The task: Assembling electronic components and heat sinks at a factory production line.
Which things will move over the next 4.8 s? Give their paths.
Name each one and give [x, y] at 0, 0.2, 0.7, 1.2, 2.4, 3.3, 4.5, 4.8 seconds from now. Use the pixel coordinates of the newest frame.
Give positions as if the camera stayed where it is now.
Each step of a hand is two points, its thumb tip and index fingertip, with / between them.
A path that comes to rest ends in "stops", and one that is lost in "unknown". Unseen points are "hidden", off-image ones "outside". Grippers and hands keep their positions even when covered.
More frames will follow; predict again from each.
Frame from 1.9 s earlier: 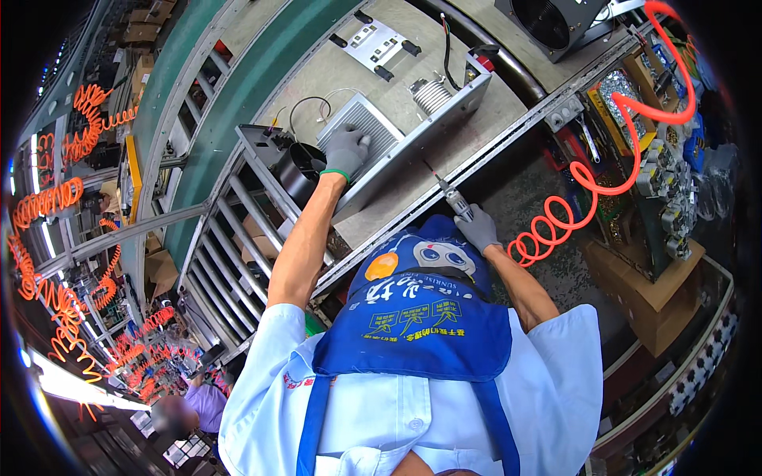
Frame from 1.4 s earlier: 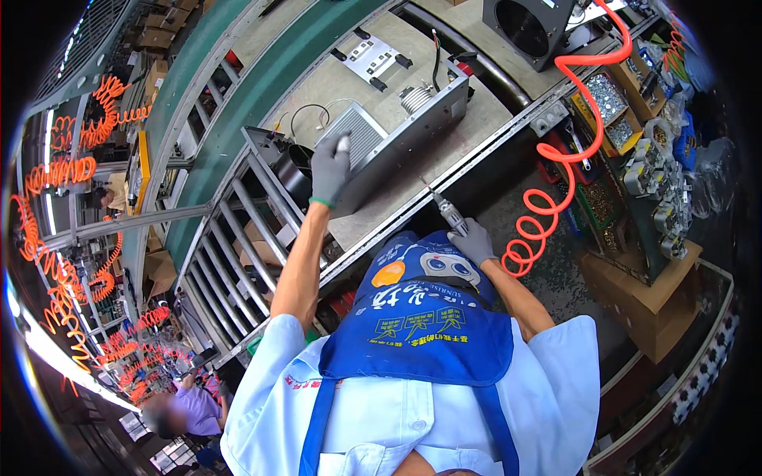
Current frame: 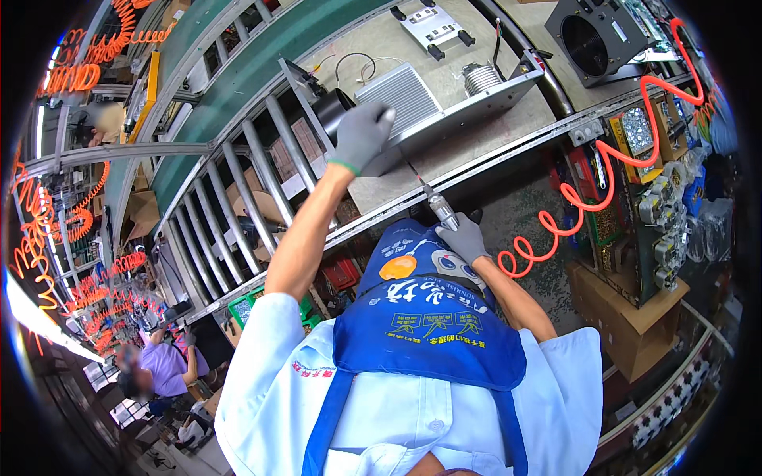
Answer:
silver pneumatic screwdriver: [442, 209] [441, 210] [436, 213] [435, 213] [456, 216] [468, 191] stops
left hand: [396, 117]/[390, 117] [400, 126]/[389, 117] [396, 121]/[395, 118] [396, 128]/[392, 119] [341, 152]/[335, 148] [294, 311]/[290, 313] [301, 292]/[300, 292] [298, 291]/[294, 287]
right hand: [441, 229]/[454, 226] [439, 230]/[452, 227] [434, 231]/[446, 228] [432, 230]/[443, 227] [454, 234]/[466, 230] [471, 212]/[482, 207] stops

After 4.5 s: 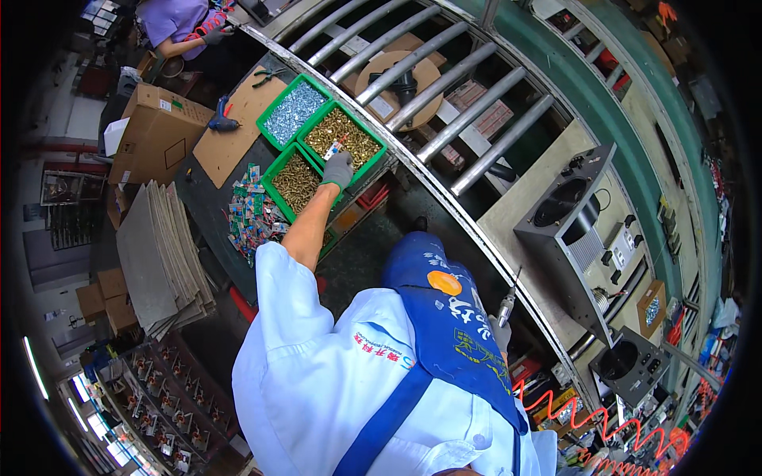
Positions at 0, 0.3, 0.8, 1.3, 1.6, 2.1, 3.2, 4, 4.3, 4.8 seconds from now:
silver pneumatic screwdriver: [506, 308] [510, 309] [510, 310] [510, 310] [509, 309] [509, 308] [444, 305] [431, 295] [431, 294] [444, 293]
small brass screw: hidden hidden hidden hidden hidden hidden [390, 258] [393, 226] [396, 225] [404, 219]
left hand: [350, 163]/[349, 161] [352, 161]/[352, 153] [352, 158]/[353, 155] [355, 161]/[354, 157] [355, 159]/[352, 156] [348, 156]/[354, 155] [389, 250]/[391, 259] [265, 247]/[253, 244] [265, 248]/[255, 243] [346, 230]/[345, 224]
right hand: [492, 317]/[494, 321] [496, 319]/[500, 323] [497, 320]/[501, 325] [496, 321]/[501, 325] [496, 321]/[500, 324] [498, 319]/[502, 323] [445, 330]/[455, 316] [425, 321]/[435, 315] [424, 321]/[435, 314] [436, 323]/[451, 308]

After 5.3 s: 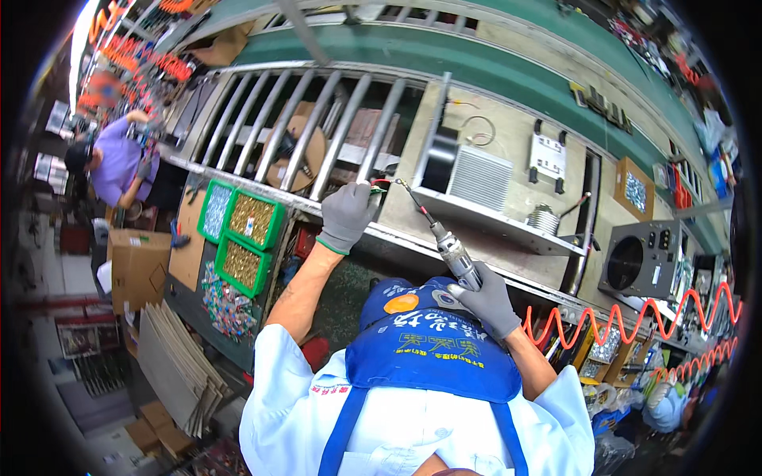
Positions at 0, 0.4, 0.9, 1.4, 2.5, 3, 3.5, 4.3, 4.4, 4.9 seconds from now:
silver pneumatic screwdriver: [456, 256] [515, 250] [535, 246] [543, 230] [573, 187] [567, 173] [556, 159] [562, 152] [557, 172] [503, 215]
small green circuit board with wires: [375, 186] [451, 160] [481, 145] [497, 138] [542, 186] [541, 194] hidden hidden hidden hidden
small brass screw: [400, 182] [473, 171] [504, 169] [518, 156] [544, 159] [542, 156] hidden hidden hidden hidden
left hand: [375, 196]/[366, 192] [444, 170]/[443, 162] [474, 153]/[479, 141] [491, 142]/[495, 135] [543, 191]/[536, 188] [538, 202]/[534, 202] [538, 199]/[536, 199] [511, 150]/[516, 149] [486, 139]/[494, 144] [429, 162]/[439, 175]
right hand: [453, 291]/[465, 270] [514, 282]/[520, 262] [532, 277]/[536, 264] [540, 255]/[543, 248] [584, 206]/[590, 199] [580, 180]/[581, 177] [571, 164]/[572, 163] [577, 172]/[581, 162] [564, 193]/[570, 181] [513, 244]/[520, 228]

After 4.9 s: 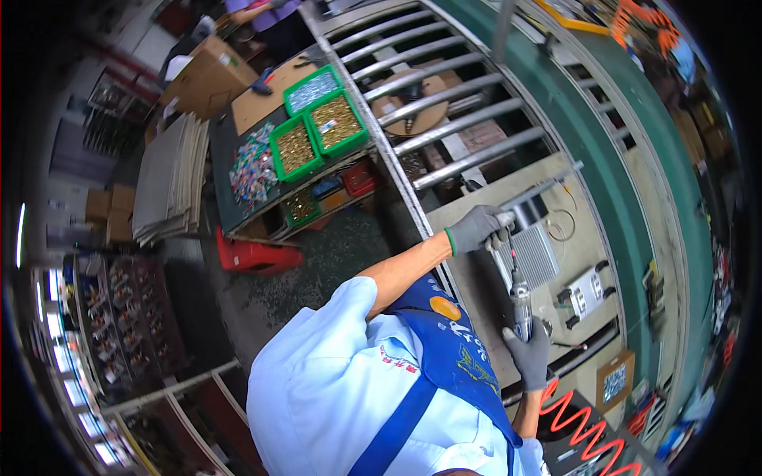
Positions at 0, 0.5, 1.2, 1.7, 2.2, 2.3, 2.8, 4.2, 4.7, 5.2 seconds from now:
silver pneumatic screwdriver: [522, 306] [458, 262] [458, 252] [470, 260] [463, 248] [468, 250] [527, 319] [601, 330] [605, 314] [613, 281]
small green circuit board with wires: hidden hidden hidden hidden [300, 117] [344, 121] [534, 193] [583, 293] hidden hidden
left hand: [510, 216]/[508, 231] [408, 206]/[417, 203] [263, 159]/[258, 158] [266, 166]/[263, 162] [305, 124]/[305, 118] [349, 129]/[347, 118] [532, 192]/[535, 194] [573, 300]/[577, 296] stops
right hand: [507, 332]/[523, 326] [449, 290]/[459, 287] [442, 276]/[455, 275] [454, 284]/[467, 282] [446, 274]/[465, 266] [450, 280]/[471, 269] [506, 341]/[521, 334] [593, 344]/[602, 346] [606, 330]/[610, 326] [620, 292]/[620, 293]

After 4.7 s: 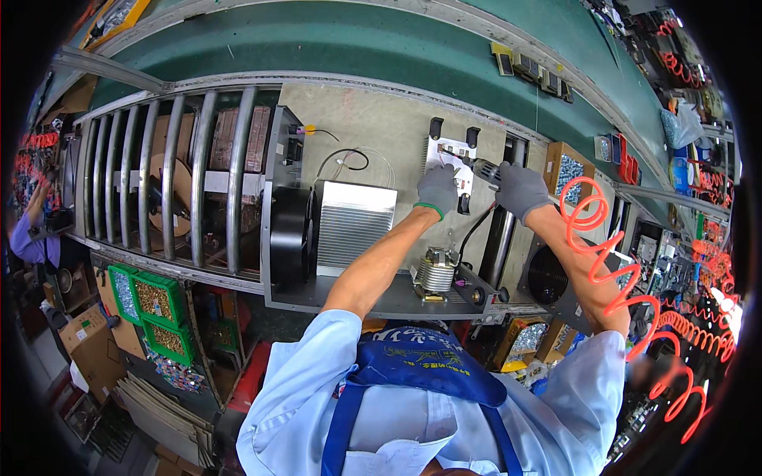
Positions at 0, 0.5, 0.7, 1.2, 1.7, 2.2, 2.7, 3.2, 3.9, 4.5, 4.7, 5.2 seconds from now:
silver pneumatic screwdriver: [488, 173] [460, 144] [459, 142] [459, 143] [454, 186] [446, 237] [380, 313] [316, 338] [317, 337] [356, 358] [361, 366] [360, 374]
left hand: [450, 183]/[447, 174] [452, 182]/[449, 171] [451, 181]/[448, 171] [450, 183]/[448, 172] [436, 196]/[429, 185] [251, 301]/[245, 296] [178, 309]/[175, 308] [188, 318]/[183, 317] [186, 321]/[182, 318] [181, 324]/[178, 320] [185, 320]/[184, 317] [227, 305]/[225, 300]
right hand: [505, 189]/[508, 177] [480, 149]/[482, 145] [477, 146]/[479, 143] [481, 150]/[480, 144] [487, 152]/[487, 142] [445, 272]/[453, 251] [374, 337]/[382, 324] [317, 360]/[326, 349] [314, 360]/[322, 347] [350, 377]/[359, 369] [356, 384]/[364, 378] [350, 392]/[360, 385]

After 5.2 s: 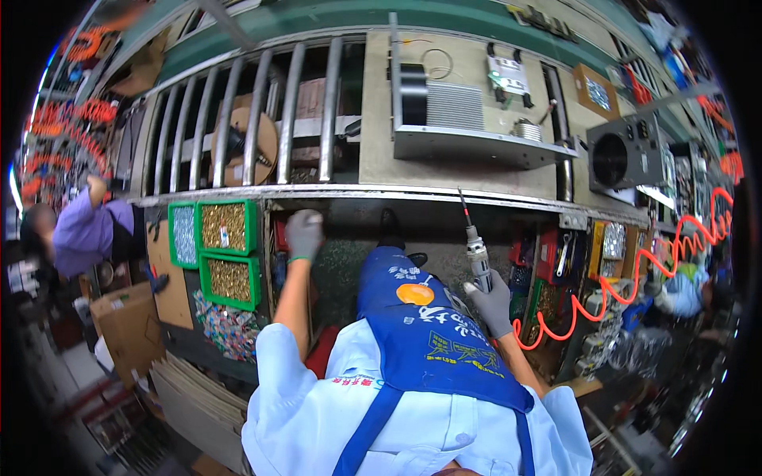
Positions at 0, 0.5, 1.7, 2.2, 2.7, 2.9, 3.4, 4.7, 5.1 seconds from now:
silver pneumatic screwdriver: [479, 259] [490, 289] [485, 249] [486, 248] [482, 252] [478, 257] [474, 261] [440, 244] [442, 249]
aluminium heat sink with four black feet: [507, 75] [507, 75] [507, 75] [507, 75] [507, 75] [506, 87] [520, 65] [470, 104] [467, 107]
small green circuit board with wires: [498, 81] [498, 81] [498, 81] [498, 81] [498, 81] [495, 90] [514, 75] [447, 111] [446, 116]
small brass screw: hidden hidden [499, 165] [516, 187] [523, 204] [519, 215] [517, 210] [440, 182] [442, 189]
left hand: [316, 219]/[313, 217] [432, 177]/[425, 174] [490, 159]/[487, 164] [413, 69]/[405, 71] [502, 55]/[496, 51] [513, 69]/[502, 70] [520, 40]/[508, 43] [484, 78]/[472, 89] [488, 82]/[476, 94]
right hand: [470, 286]/[478, 279] [475, 310]/[484, 307] [467, 271]/[475, 268] [462, 259]/[470, 263] [455, 252]/[465, 258] [449, 254]/[459, 263] [448, 260]/[457, 270] [425, 261]/[441, 258] [427, 264]/[443, 261]

